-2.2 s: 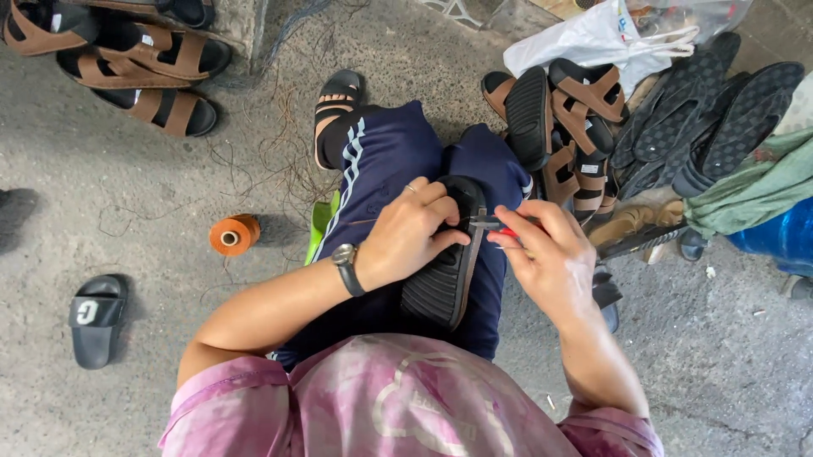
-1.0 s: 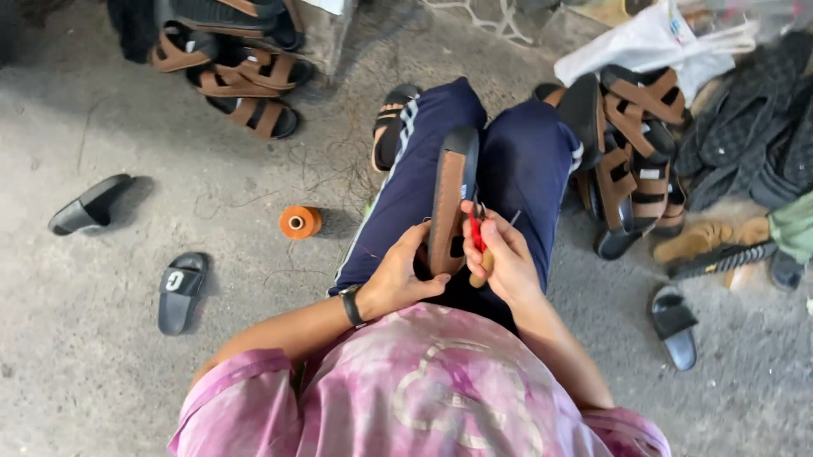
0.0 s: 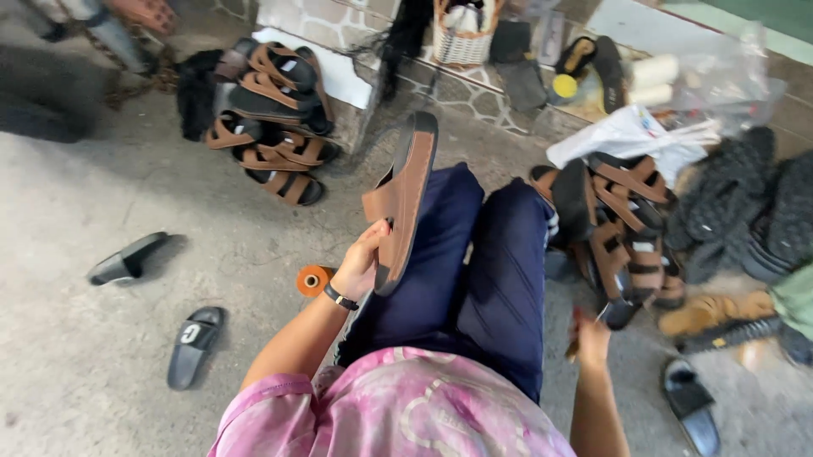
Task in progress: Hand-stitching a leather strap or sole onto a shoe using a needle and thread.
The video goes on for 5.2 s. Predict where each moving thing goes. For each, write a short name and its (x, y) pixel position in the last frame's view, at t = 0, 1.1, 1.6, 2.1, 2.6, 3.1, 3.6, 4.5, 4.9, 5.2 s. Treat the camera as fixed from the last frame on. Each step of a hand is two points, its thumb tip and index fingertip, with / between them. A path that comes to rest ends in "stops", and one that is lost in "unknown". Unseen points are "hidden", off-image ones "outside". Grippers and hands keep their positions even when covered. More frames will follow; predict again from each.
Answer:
brown strap sandal with black sole: (401, 203) (233, 136) stops
brown strap sandal with black sole: (611, 267) (597, 265) (743, 268) (444, 246) (468, 264) (476, 260) (484, 260) (465, 249) (468, 251) (489, 254)
wooden-handled stitching awl: (572, 347) hidden hidden hidden hidden (506, 325) (513, 330) (477, 323) (463, 320) (479, 321)
length of orange thread: hidden hidden hidden hidden hidden (388, 294) (393, 298) (426, 319) (441, 328) (446, 326)
left hand: (388, 230)/(397, 229) (354, 177)/(355, 173) (377, 193)/(381, 184) (438, 285)/(430, 270) (473, 345)/(463, 274) (471, 340)/(462, 276) (478, 344)/(472, 279) (430, 298)/(442, 299) (428, 342)/(432, 343) (439, 317)/(436, 315)
right hand: (573, 311)/(575, 315) (628, 292)/(617, 303) (796, 290)/outside (504, 233)/(529, 201) (498, 309)/(514, 281) (499, 331)/(477, 313) (516, 332)/(481, 311) (458, 335)/(460, 319) (466, 332)/(472, 319) (483, 339)/(484, 318)

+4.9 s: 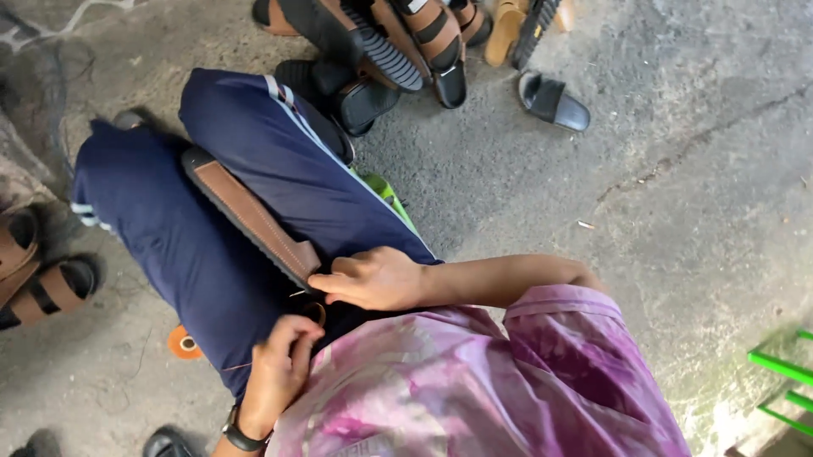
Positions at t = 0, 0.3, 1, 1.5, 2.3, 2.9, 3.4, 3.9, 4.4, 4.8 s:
brown strap sandal with black sole: (252, 218) (259, 212) (251, 217) (253, 222) (242, 218) (239, 214) (245, 215) (239, 218) (220, 225) (184, 237)
wooden-handled stitching awl: (311, 292) (318, 288) hidden hidden hidden hidden hidden hidden (362, 261) (365, 264)
length of orange thread: (309, 308) (309, 304) (311, 294) (362, 253) (294, 296) (310, 284) (325, 269) (310, 285) (335, 294) (325, 267)
left hand: (311, 332)/(314, 329) (294, 306)/(289, 308) (314, 315)/(323, 304) (270, 327)/(267, 321) (326, 297)/(273, 263) (329, 291)/(280, 256) (318, 300)/(284, 293) (312, 294)/(290, 284) (319, 299)/(319, 299) (311, 316)/(275, 273)
right hand: (326, 295)/(317, 284) (338, 297)/(319, 282) (348, 271)/(316, 272) (563, 84)/(556, 85) (341, 263)/(300, 275) (336, 261)/(304, 270) (345, 274)/(332, 256) (330, 275)/(306, 271) (359, 290)/(335, 268) (371, 301)/(361, 292)

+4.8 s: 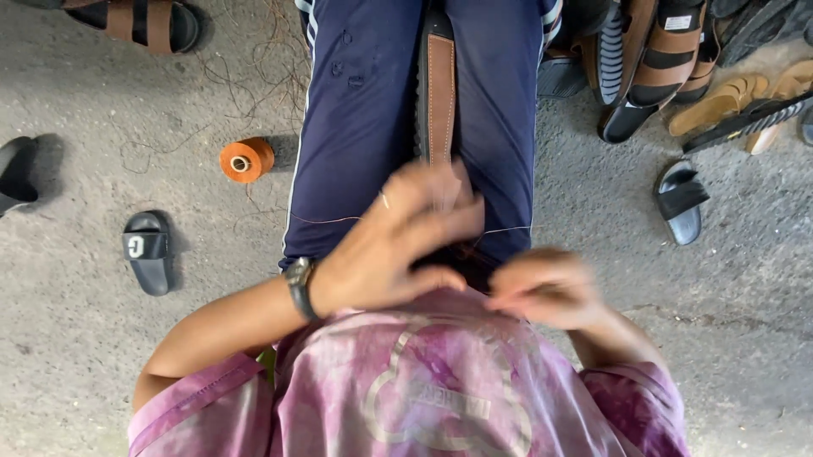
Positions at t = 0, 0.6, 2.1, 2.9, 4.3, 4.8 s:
length of orange thread: (489, 234) (461, 245) (331, 190) (312, 228) (312, 218) (473, 218)
left hand: (464, 275)/(466, 214) (425, 249)/(412, 209) (442, 246)/(434, 189) (437, 247)/(431, 221) (424, 253)/(412, 250) (450, 236)/(453, 214)
right hand: (511, 298)/(507, 283) (477, 276)/(479, 214) (487, 240)/(454, 220) (475, 247)/(455, 224) (462, 239)/(458, 219) (512, 247)/(474, 224)

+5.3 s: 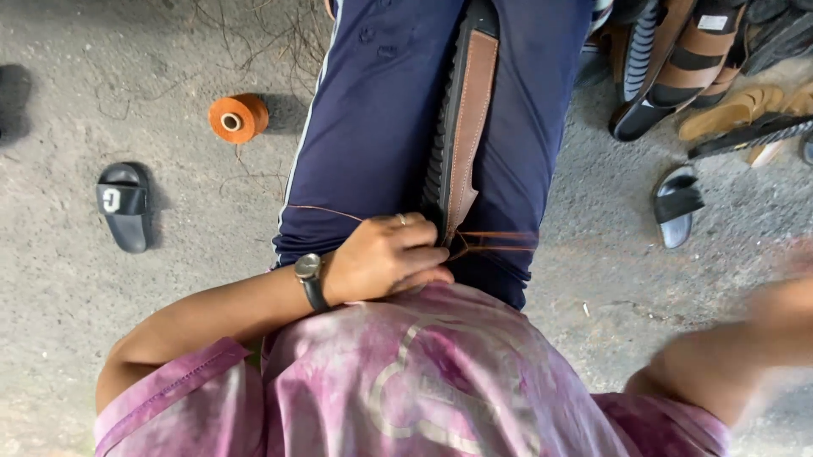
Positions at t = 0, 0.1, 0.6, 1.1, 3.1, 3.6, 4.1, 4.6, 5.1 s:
brown strap sandal with black sole: (462, 124) (462, 125) (463, 101) (465, 109) (459, 118) (467, 101) (464, 102) stops
wooden-handled stitching awl: hidden hidden (505, 248) (497, 215) hidden (499, 228) (498, 208) (494, 224) (491, 239)
length of orange thread: (480, 239) (469, 233) (450, 225) (336, 151) (470, 228) (435, 168) (339, 148) (340, 157) (323, 215)
left hand: (450, 274)/(442, 253) (441, 268)/(437, 228) (453, 141)/(466, 171) (432, 229)/(434, 166) (439, 246)/(426, 208) (466, 99)/(473, 145) (440, 226)/(438, 170) (446, 228)/(432, 191) (441, 221)/(433, 204)
right hand: (740, 257)/(756, 240) (723, 251)/(724, 226) (477, 247)/(468, 238) (491, 228)/(458, 206) unknown

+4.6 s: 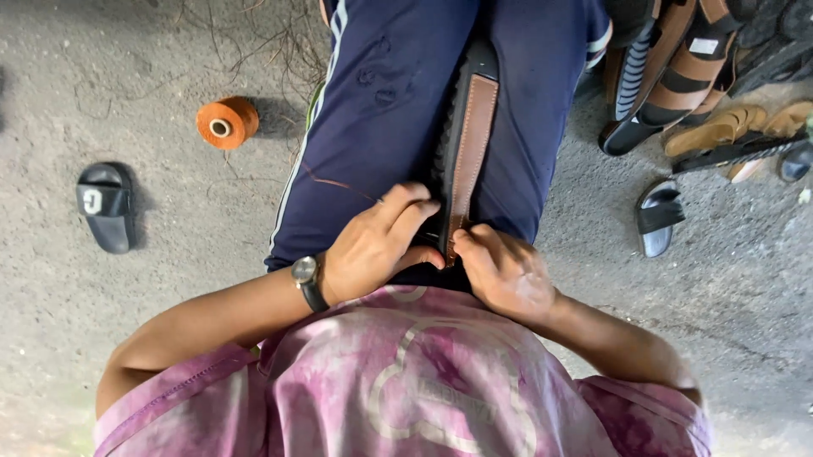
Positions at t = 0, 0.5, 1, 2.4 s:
wooden-handled stitching awl: (491, 257) (487, 268) (483, 278) (477, 254)
length of orange thread: (337, 184) (319, 244) (482, 263) (441, 215)
left hand: (443, 258)/(430, 222) (438, 251)/(431, 235) (456, 278)/(431, 280) (443, 113)/(423, 159)
right hand: (462, 248)/(455, 232) (501, 265)/(471, 234) (531, 291)/(518, 273) (477, 257)/(466, 237)

